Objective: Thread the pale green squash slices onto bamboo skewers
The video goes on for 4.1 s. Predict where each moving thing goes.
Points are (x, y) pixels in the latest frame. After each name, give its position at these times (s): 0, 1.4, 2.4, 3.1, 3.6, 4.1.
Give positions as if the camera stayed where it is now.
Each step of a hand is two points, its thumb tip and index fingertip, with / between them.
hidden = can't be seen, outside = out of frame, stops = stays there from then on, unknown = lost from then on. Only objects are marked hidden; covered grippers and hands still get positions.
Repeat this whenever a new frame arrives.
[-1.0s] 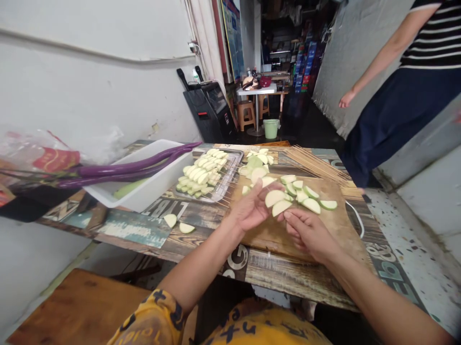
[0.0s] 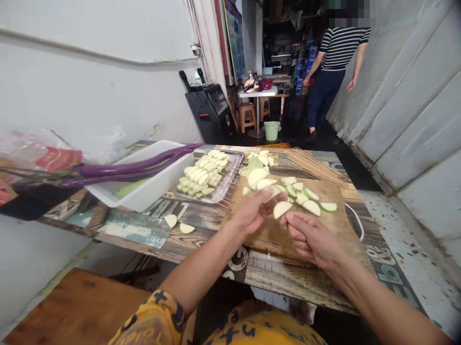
bamboo skewer loaded with squash slices: (276, 197) (274, 196) (270, 189) (216, 159) stops
left hand: (274, 190)/(281, 194) (263, 183)/(275, 185) (254, 177)/(256, 174) (299, 245)/(289, 244) (296, 244)/(291, 248) (297, 239)/(288, 247)
right hand: (286, 214)/(283, 224) (283, 217)/(280, 221) (284, 221)/(282, 216) (222, 167)/(225, 174) (280, 158)/(280, 160) (326, 173)/(326, 174)

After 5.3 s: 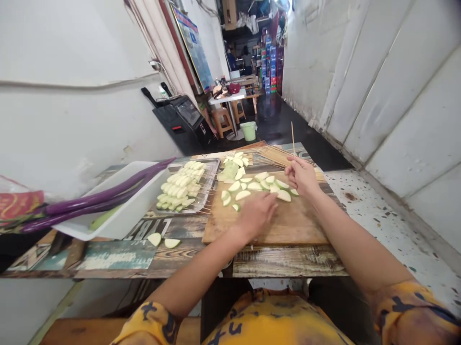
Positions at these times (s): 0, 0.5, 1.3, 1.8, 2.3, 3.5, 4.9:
bamboo skewer: (293, 146) (278, 162) (252, 192) (256, 187) (260, 206) stops
left hand: (277, 205)/(280, 195) (288, 202)/(288, 192) (234, 171)/(233, 172) (229, 171)/(229, 171) stops

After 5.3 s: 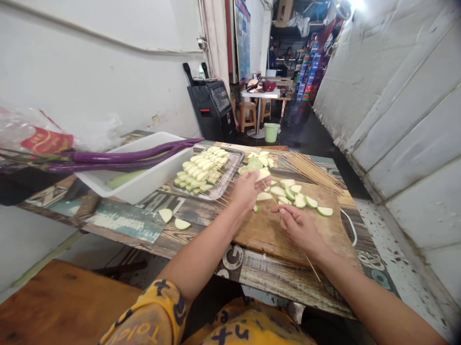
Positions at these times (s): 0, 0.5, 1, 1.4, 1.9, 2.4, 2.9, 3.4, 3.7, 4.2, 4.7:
bamboo skewer: (288, 219) (291, 219) (287, 223) (291, 225) (288, 223) (293, 228) (288, 223) (294, 228) (289, 226) (287, 217) (297, 212)
half-moon squash slice: (263, 174) (262, 175) (265, 178) (267, 177) (270, 178) (269, 178) (272, 179) (272, 179) (275, 182) (264, 175) (287, 192)
left hand: (260, 171)/(259, 172) (257, 167)/(264, 169) (263, 172)/(267, 174) (263, 171)/(270, 173) (266, 172)/(272, 174) (266, 172)/(274, 174) (268, 174)/(276, 175) (269, 174)/(277, 176) (272, 176)/(281, 177) (260, 169)/(267, 168) (285, 183)/(295, 183)
right hand: (279, 210)/(272, 211) (282, 206)/(276, 210) (278, 212)/(275, 215) (281, 207)/(276, 213) (279, 210)/(278, 216) (281, 205)/(278, 211) (281, 211)/(278, 215) (281, 205)/(278, 211) (278, 207)/(277, 213) (278, 208)/(273, 212) (288, 201)/(284, 208)

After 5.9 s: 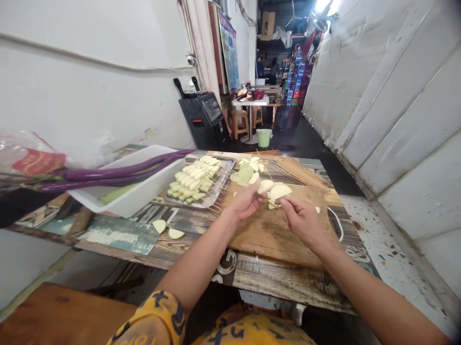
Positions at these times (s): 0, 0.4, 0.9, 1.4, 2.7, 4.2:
bamboo skewer: (288, 208) (285, 224) (286, 224) (285, 223) (287, 225) (308, 216)
half-moon squash slice: (279, 192) (287, 225) (287, 225) (286, 226) (286, 222) (306, 211)
half-moon squash slice: (265, 186) (254, 180) (256, 182) (257, 182) (271, 193) (298, 193)
left hand: (263, 181)/(267, 184) (251, 177)/(257, 176) (253, 178)/(256, 177) (257, 177)/(257, 180) (270, 189)/(274, 190) (270, 179)/(274, 184)
right hand: (281, 201)/(276, 206) (291, 237)/(284, 239) (290, 236)/(284, 238) (289, 235)/(281, 237) (286, 232)/(281, 235) (309, 224)/(301, 224)

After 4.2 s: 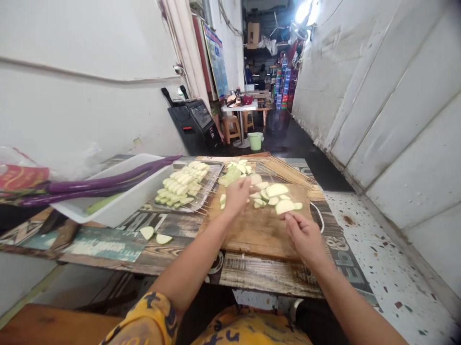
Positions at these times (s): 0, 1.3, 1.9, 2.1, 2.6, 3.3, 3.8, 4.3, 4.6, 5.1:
bamboo skewer: (286, 210) (268, 219) (268, 219) (267, 219) (267, 219) (269, 216) (270, 217) (271, 224) stops
half-moon squash slice: (285, 206) (268, 218) (268, 217) (267, 218) (267, 218) (267, 213) (270, 215) (272, 225) stops
half-moon squash slice: (277, 190) (258, 205) (257, 204) (256, 205) (256, 205) (256, 201) (259, 203) (260, 211) stops
half-moon squash slice: (255, 179) (244, 180) (246, 182) (244, 183) (244, 185) (246, 184) (246, 184) (242, 184) stops
left hand: (252, 179)/(256, 183) (241, 179)/(241, 180) (243, 179)/(246, 180) (241, 180)/(243, 181) (242, 181)/(243, 182) (244, 182)/(246, 182) (243, 181)/(246, 181) (240, 182)/(240, 182) stops
right hand: (287, 217)/(281, 219) (271, 228)/(267, 232) (270, 226)/(266, 229) (269, 228)/(265, 231) (269, 227)/(265, 231) (273, 220)/(269, 227) (274, 228)/(269, 229) (274, 238)/(271, 237) stops

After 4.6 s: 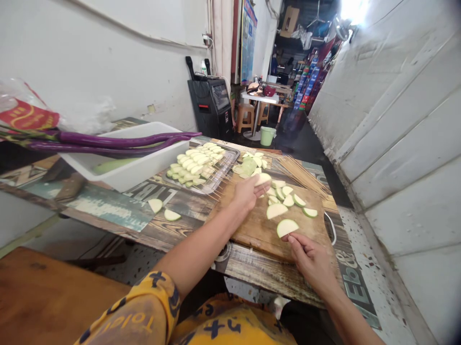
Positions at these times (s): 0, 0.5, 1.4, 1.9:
right hand: (290, 241)/(282, 238) (289, 241)/(283, 239) (287, 235)/(280, 236) (284, 232)/(278, 234)

